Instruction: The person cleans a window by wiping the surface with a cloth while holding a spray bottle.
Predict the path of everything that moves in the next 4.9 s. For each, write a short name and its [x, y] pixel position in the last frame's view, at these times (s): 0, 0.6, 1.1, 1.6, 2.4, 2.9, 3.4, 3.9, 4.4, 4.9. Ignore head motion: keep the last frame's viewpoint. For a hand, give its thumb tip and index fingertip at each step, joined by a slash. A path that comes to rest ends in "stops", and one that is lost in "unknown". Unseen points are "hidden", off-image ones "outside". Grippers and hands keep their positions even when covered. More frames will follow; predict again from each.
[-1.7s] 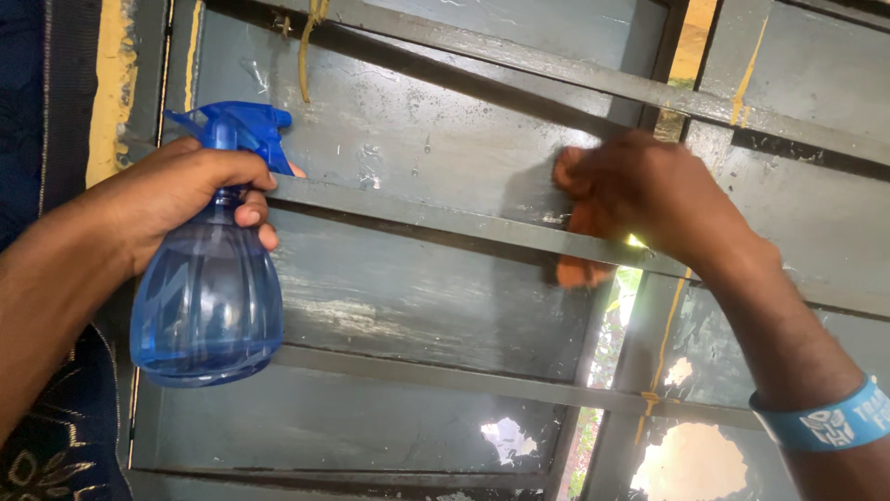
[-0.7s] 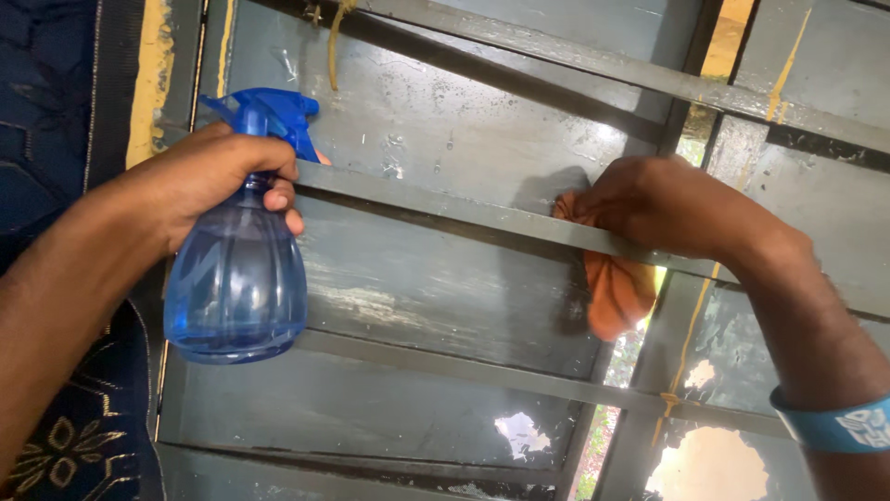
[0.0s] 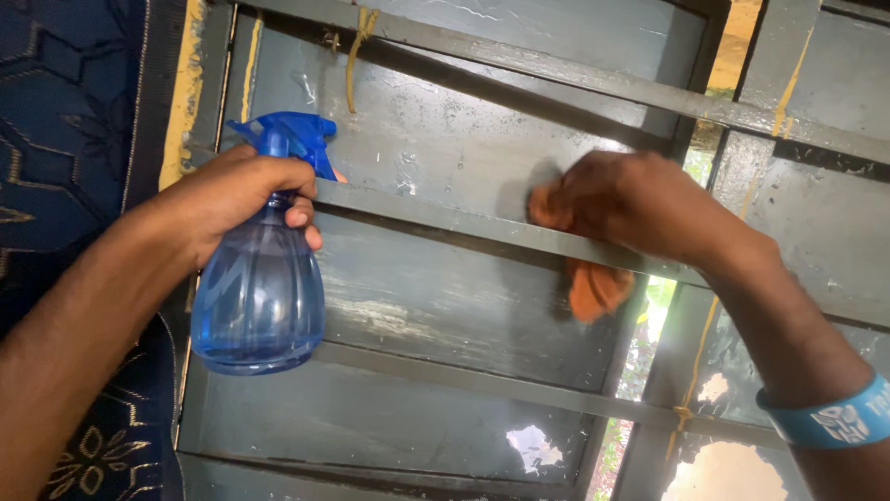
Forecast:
orange cloth: [587, 257] [567, 255] [536, 235] [521, 189] [516, 239] [516, 251] [492, 246] [453, 235] [466, 221] [474, 239]
left hand: [311, 190]/[310, 204] [313, 192]/[310, 204] [314, 189]/[327, 196] [312, 190]/[308, 207] [311, 189]/[341, 190] [310, 190]/[329, 194] [313, 191]/[343, 190] [311, 189]/[327, 192] [313, 188]/[325, 193] [313, 186]/[310, 200]
right hand: [574, 216]/[557, 190] [548, 214]/[528, 202] [523, 195]/[510, 178] [523, 157]/[503, 136] [496, 198]/[476, 177] [479, 209]/[453, 201] [454, 196]/[421, 192] [425, 180]/[397, 154] [439, 173]/[412, 154] [439, 190]/[420, 184]

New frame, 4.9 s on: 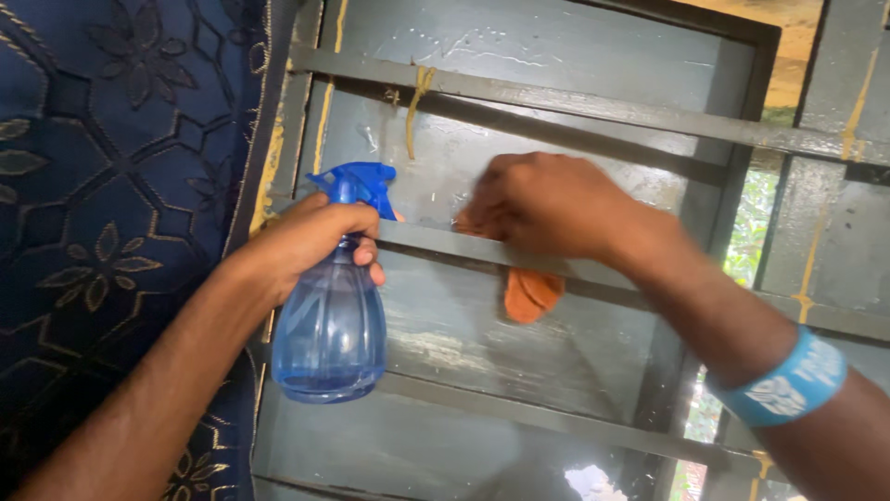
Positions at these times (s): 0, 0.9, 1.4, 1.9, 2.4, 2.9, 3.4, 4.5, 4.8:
orange cloth: [523, 271] [500, 232] [483, 220] [445, 212] [439, 207] [432, 221] [463, 215] [517, 215] [616, 223]
left hand: [371, 226]/[369, 239] [370, 226]/[381, 230] [370, 226]/[373, 233] [370, 226]/[388, 229] [372, 224]/[372, 235] [374, 225]/[374, 237] [371, 226]/[371, 238] [371, 225]/[392, 222] [373, 228]/[368, 243]
right hand: [487, 226]/[469, 220] [481, 221]/[452, 211] [470, 199]/[448, 189] [428, 155]/[422, 139] [425, 150]/[420, 140] [421, 166]/[386, 142] [437, 141]/[440, 130] [511, 155]/[496, 130] [619, 161]/[610, 148]

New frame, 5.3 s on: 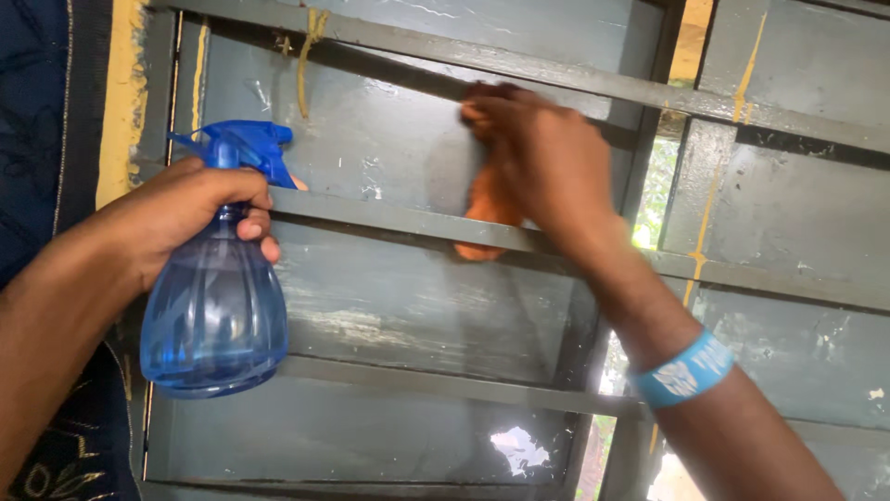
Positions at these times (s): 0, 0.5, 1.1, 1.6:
orange cloth: [485, 191] [542, 194] [591, 225] [592, 238]
right hand: [487, 133]/[471, 110] [555, 130]/[542, 103] [591, 170]/[594, 172] [581, 220]/[584, 190]

